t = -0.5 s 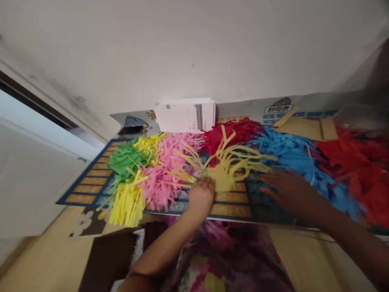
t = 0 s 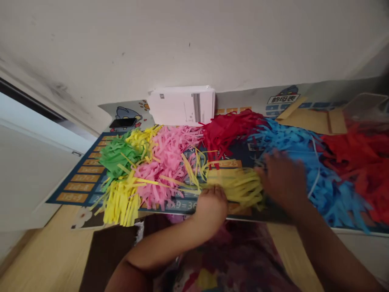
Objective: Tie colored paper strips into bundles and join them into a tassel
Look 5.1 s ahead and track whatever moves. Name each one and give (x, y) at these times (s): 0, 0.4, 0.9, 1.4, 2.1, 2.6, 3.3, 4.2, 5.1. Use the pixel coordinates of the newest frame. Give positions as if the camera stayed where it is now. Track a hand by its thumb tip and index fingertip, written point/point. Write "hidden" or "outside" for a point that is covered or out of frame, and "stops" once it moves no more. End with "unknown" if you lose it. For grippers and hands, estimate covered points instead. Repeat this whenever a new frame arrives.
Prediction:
left hand: (221, 198)/(221, 190) (219, 198)/(220, 198) (222, 192)/(220, 195) (212, 182)/(211, 186) (210, 177)/(208, 176) (216, 192)/(215, 185) (207, 189)/(212, 186) (209, 182)/(204, 186) (216, 184)/(214, 184)
right hand: (248, 176)/(250, 163) (275, 180)/(277, 166) (274, 178)/(269, 163) (232, 177)/(234, 182) (227, 172)/(234, 177) (238, 177)/(237, 180) (237, 183)/(237, 188) (235, 179)/(242, 185) (229, 181)/(226, 178)

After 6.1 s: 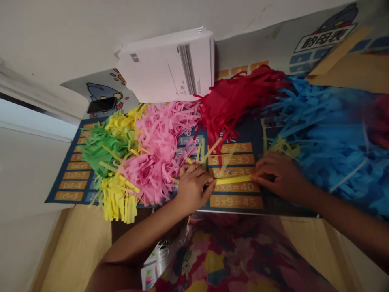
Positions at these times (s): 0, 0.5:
left hand: (214, 180)/(211, 182) (217, 182)/(220, 181)
right hand: (252, 175)/(256, 179) (251, 177)/(246, 179)

